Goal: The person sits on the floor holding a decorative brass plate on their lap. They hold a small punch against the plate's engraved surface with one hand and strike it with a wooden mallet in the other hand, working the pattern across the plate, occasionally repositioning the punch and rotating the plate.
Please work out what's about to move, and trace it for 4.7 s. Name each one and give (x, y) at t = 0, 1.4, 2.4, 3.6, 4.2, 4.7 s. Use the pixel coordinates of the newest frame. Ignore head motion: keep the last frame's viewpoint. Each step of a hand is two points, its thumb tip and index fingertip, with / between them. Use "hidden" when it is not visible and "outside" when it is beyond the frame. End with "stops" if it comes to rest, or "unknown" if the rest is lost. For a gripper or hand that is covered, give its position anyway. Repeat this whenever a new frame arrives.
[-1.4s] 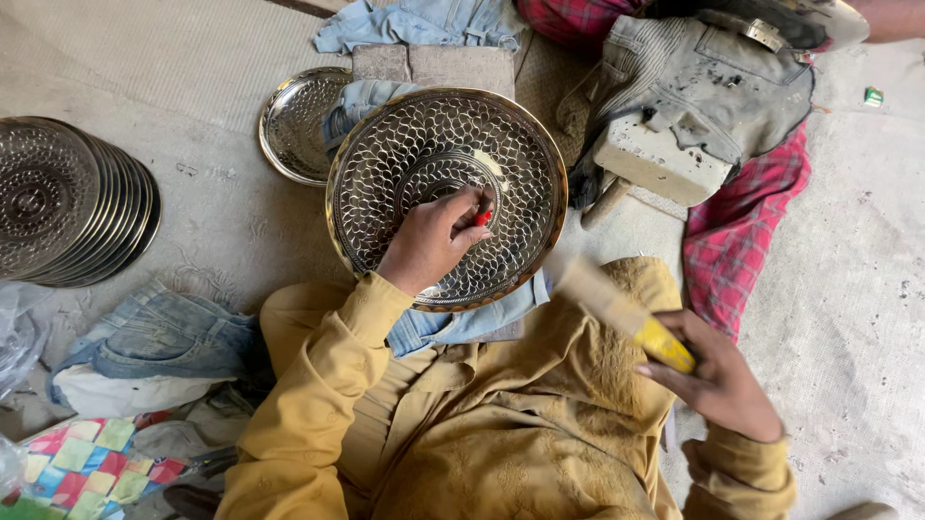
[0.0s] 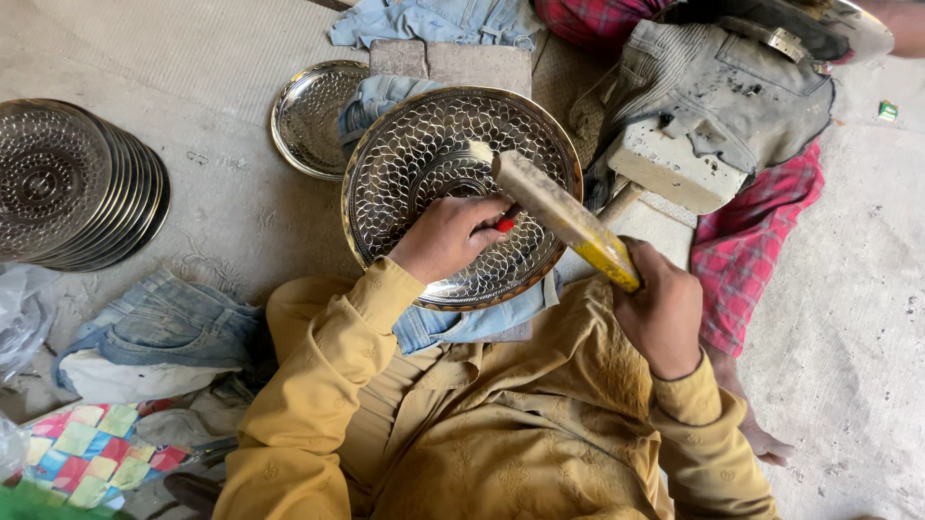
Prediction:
wooden mallet with yellow tape: (567, 220) (567, 227) (586, 227) (566, 236) (566, 234) (577, 236)
left hand: (507, 234)/(508, 218) (507, 240)/(517, 215) (496, 244)/(512, 222) (493, 251)/(511, 231) (488, 248)/(508, 232) (484, 249)/(504, 230)
right hand: (616, 275)/(621, 251) (598, 284)/(606, 269) (594, 278)/(602, 266) (584, 284)/(590, 271) (579, 285)/(586, 271) (573, 278)/(581, 275)

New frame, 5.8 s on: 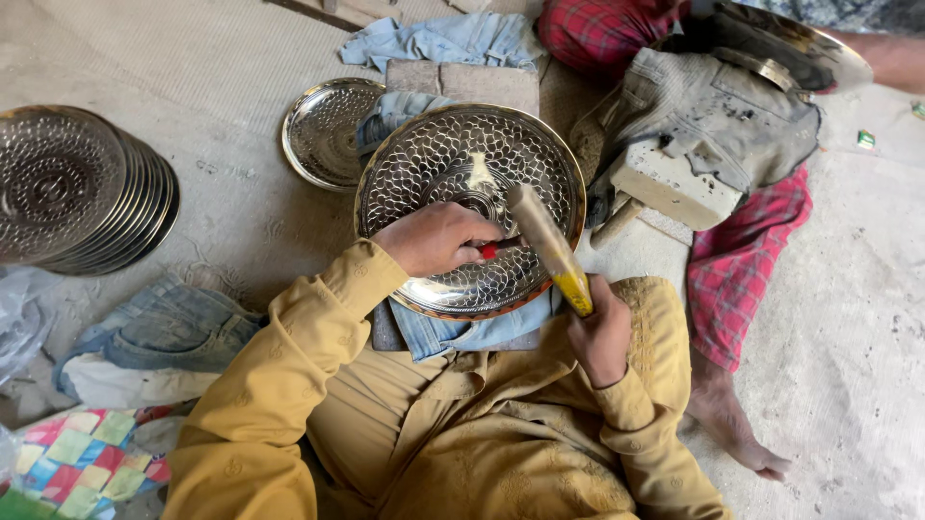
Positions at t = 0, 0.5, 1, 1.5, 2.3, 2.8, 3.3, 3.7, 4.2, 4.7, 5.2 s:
wooden mallet with yellow tape: (551, 251) (554, 258) (573, 214) (545, 87) (540, 197) (551, 175) (554, 186) (552, 188) (551, 191) (543, 206) (543, 210)
small metal punch with red band: (496, 248) (494, 251) (412, 219) (488, 226) (500, 222) (501, 219) (507, 222) (506, 225) (506, 229) stops
left hand: (484, 265)/(501, 245) (482, 262)/(495, 254) (430, 233)/(419, 206) (499, 238)/(495, 216) (509, 237)/(503, 223) (510, 237)/(509, 216) (510, 241)/(510, 213) (509, 244)/(512, 214) (505, 248)/(505, 222) (509, 250)/(512, 225) (503, 254)/(512, 229)
right hand: (578, 305)/(581, 298) (577, 313)/(581, 300) (553, 263)/(565, 259) (548, 151)/(580, 141) (612, 230)/(610, 206) (608, 225)/(615, 201) (614, 233)/(619, 209) (615, 235)/(619, 216) (610, 233)/(610, 214) (613, 247)/(604, 219) (608, 255)/(602, 226)

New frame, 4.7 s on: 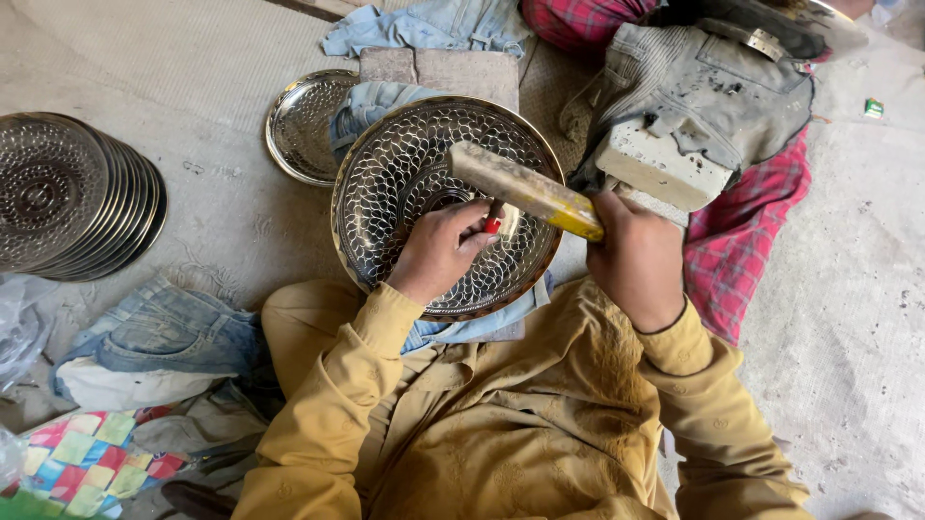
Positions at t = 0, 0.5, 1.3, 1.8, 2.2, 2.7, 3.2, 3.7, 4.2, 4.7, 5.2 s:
wooden mallet with yellow tape: (528, 192) (528, 197) (546, 199) (538, 206) (546, 207) (537, 219) (541, 223) (565, 224) (562, 233) (552, 237) (549, 247)
small metal punch with red band: (493, 221) (493, 225) (494, 226) (493, 229) (494, 231) (491, 235) (489, 236) stops
left hand: (496, 238)/(499, 213) (491, 243)/(499, 217) (490, 247)/(496, 228) (490, 246)/(489, 232) (489, 249)/(492, 235) (484, 252)/(487, 236) (483, 253)/(486, 238) (483, 254)/(493, 236) (482, 254)/(492, 234) (480, 258)/(490, 236) (478, 257)/(485, 247)
right hand: (600, 232)/(590, 203) (596, 240)/(588, 211) (587, 247)/(586, 218) (590, 251)/(589, 230) (588, 249)/(588, 231) (584, 262)/(584, 241) (588, 269)/(590, 254) (579, 268)/(591, 256) (568, 270)/(578, 264) (575, 276)/(581, 265) (573, 284)/(578, 271)

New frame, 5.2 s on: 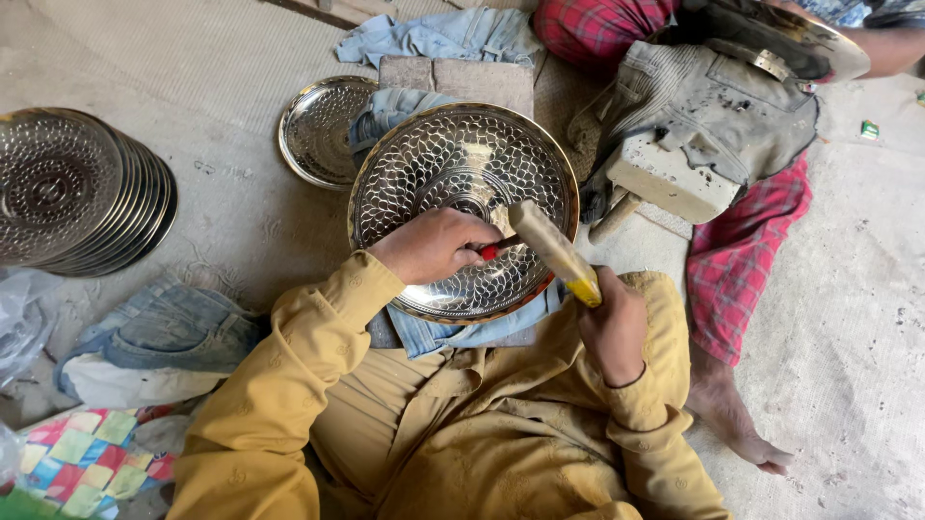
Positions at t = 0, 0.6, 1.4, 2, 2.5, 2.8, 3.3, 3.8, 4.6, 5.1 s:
wooden mallet with yellow tape: (556, 256) (570, 258) (576, 267) (568, 268) (580, 266) (565, 265) (612, 239) (484, 106) (529, 172) (532, 192)
small metal punch with red band: (496, 248) (495, 249) (492, 251) (489, 251) (486, 250) (484, 249) (431, 211) (452, 235) (499, 219) (501, 224)
left hand: (488, 263)/(494, 253) (483, 265)/(496, 249) (482, 268)/(495, 251) (475, 267)/(483, 253) (474, 264)/(492, 250) (470, 265)/(480, 252) (440, 225)/(443, 208) (463, 249)/(458, 227) (504, 240)/(504, 212) (503, 241)/(505, 220)
right hand: (580, 293)/(585, 280) (576, 291)/(587, 291) (577, 296)/(583, 292) (572, 298)/(583, 294) (570, 291)/(582, 294) (573, 296)/(584, 296) (560, 275)/(570, 271) (544, 132)/(555, 128) (598, 216)/(594, 197) (604, 222)/(600, 204)

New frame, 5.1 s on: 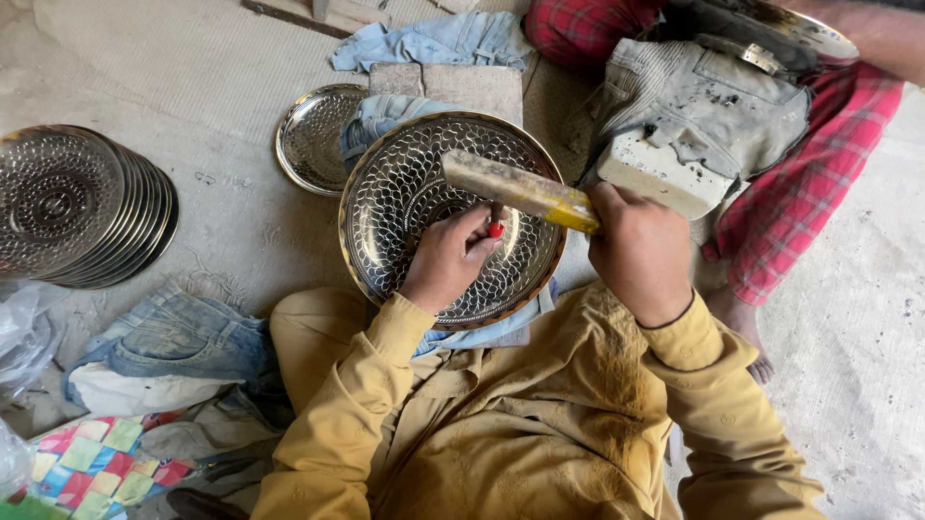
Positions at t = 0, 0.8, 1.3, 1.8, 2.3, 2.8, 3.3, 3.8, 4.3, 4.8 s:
wooden mallet with yellow tape: (523, 192) (542, 192) (536, 207) (558, 191) (539, 214) (546, 220) (572, 215) (552, 230) (553, 241) (588, 244)
small metal punch with red band: (496, 225) (499, 228) (500, 234) (500, 233) (498, 238) (499, 242) (498, 243) (497, 245) stops
left hand: (498, 242)/(500, 222) (497, 248)/(503, 219) (498, 249)/(504, 228) (497, 250)/(504, 229) (495, 252)/(502, 235) (492, 258)/(500, 240) (493, 260)/(498, 241) (493, 261)/(497, 244) (491, 265)/(501, 247) (486, 270)/(498, 247)
right hand: (596, 221)/(591, 202) (594, 234)/(599, 214) (596, 237)/(598, 222) (592, 244)/(593, 227) (587, 251)/(591, 234) (590, 258)/(591, 237) (587, 261)/(593, 247) (589, 270)/(592, 255) (590, 277)/(598, 270) (590, 290)/(595, 274)

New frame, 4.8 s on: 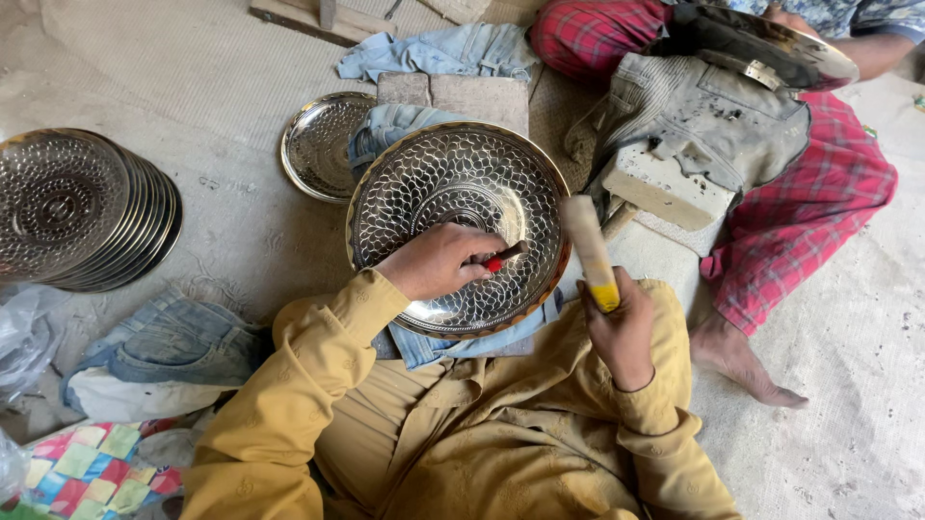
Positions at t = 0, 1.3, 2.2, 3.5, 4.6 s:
wooden mallet with yellow tape: (591, 254) (580, 272) (593, 273) (583, 279) (597, 269)
small metal punch with red band: (502, 260) (498, 263) (494, 265) (489, 264) (469, 233)
left hand: (489, 278)/(502, 256) (490, 280)/(504, 266) (483, 282)/(487, 272) (477, 278)/(495, 268) (468, 247)/(473, 232)
right hand: (592, 300)/(597, 284) (586, 309)/(592, 297) (582, 309)/(587, 296) (580, 307)/(587, 304) (572, 296)/(581, 296)

